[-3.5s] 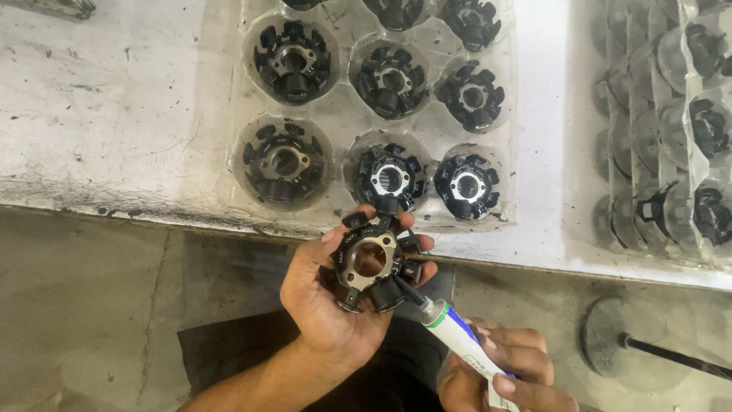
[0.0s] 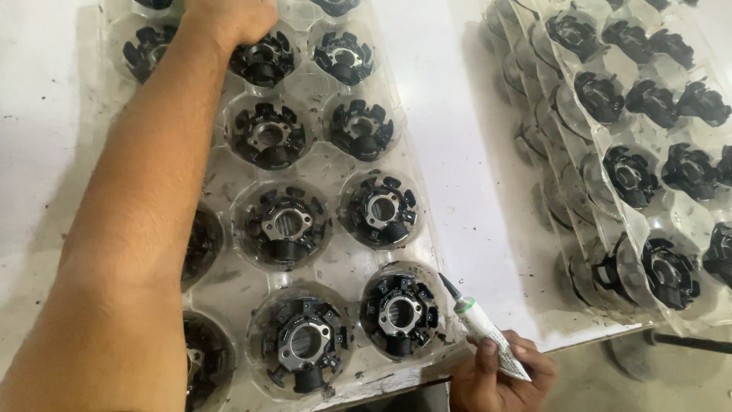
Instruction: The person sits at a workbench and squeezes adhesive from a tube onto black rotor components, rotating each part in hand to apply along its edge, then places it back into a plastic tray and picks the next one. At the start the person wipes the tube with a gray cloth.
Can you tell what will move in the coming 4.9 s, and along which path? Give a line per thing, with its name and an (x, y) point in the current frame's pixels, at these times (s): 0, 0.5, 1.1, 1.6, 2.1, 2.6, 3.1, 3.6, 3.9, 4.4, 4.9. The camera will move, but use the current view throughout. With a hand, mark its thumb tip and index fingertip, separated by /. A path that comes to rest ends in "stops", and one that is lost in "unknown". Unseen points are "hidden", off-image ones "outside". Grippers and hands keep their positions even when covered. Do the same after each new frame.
white adhesive tube with black nozzle: (485, 332) (481, 323) (484, 323) (496, 354) outside outside outside outside outside outside outside
black rotor with metal center: hidden outside outside (262, 346) outside outside outside outside outside outside outside
right hand: (489, 342)/(517, 348) (486, 333)/(512, 341) (489, 334)/(516, 340) (510, 374)/(528, 363) outside outside outside outside outside outside outside

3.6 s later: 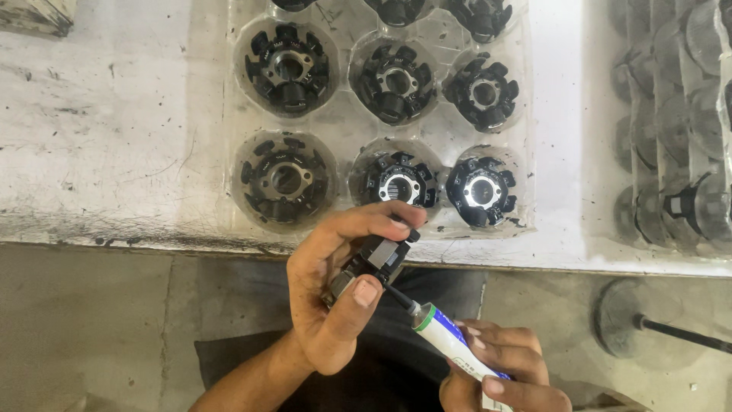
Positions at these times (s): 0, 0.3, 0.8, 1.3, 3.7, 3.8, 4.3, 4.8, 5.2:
white adhesive tube with black nozzle: (450, 342) (449, 341) (472, 352) (474, 358) (538, 260) (545, 257) (489, 332) (454, 351) (457, 359)
black rotor with metal center: hidden hidden hidden hidden outside outside (328, 232) (376, 276) (382, 300)
left hand: (372, 278)/(391, 235) (357, 272)/(382, 231) (310, 248)/(370, 213) (321, 247)/(377, 222) outside outside (289, 262)/(344, 152) (370, 312)/(392, 255) (394, 320)/(412, 265)
right hand: (449, 346)/(500, 368) (447, 346)/(502, 371) (475, 355)/(522, 380) (476, 361)/(526, 390) (541, 265)/(567, 277) (550, 264)/(576, 274) (498, 353)/(544, 358) (458, 354)/(517, 385) (460, 374)/(505, 398)

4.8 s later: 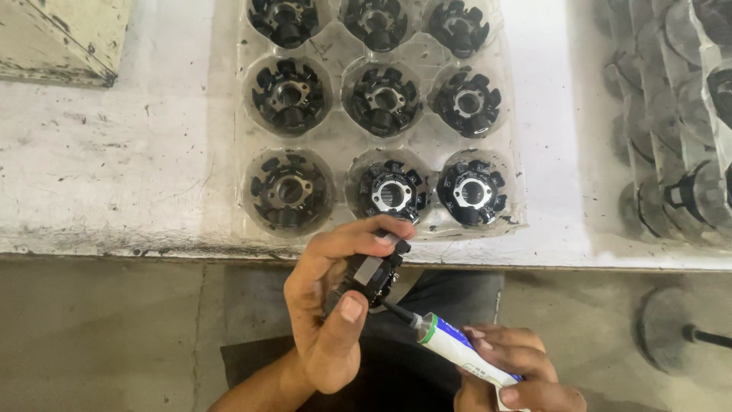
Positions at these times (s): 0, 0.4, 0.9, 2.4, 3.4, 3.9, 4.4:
white adhesive tube with black nozzle: (457, 349) (462, 357) (465, 356) (477, 351) (597, 242) (552, 270) (549, 254)
black rotor with metal center: (371, 272) (371, 291) (375, 279) (369, 278) (382, 55) hidden hidden
left hand: (356, 297)/(380, 250) (378, 304)/(396, 257) (376, 285)/(397, 249) (330, 255)/(369, 234) outside/(386, 8) unknown
right hand: (462, 351)/(520, 380) (465, 372)/(509, 394) (465, 365)/(514, 393) (475, 346)/(523, 369) (602, 255)/(623, 266) (560, 277)/(576, 299) (547, 258)/(573, 279)

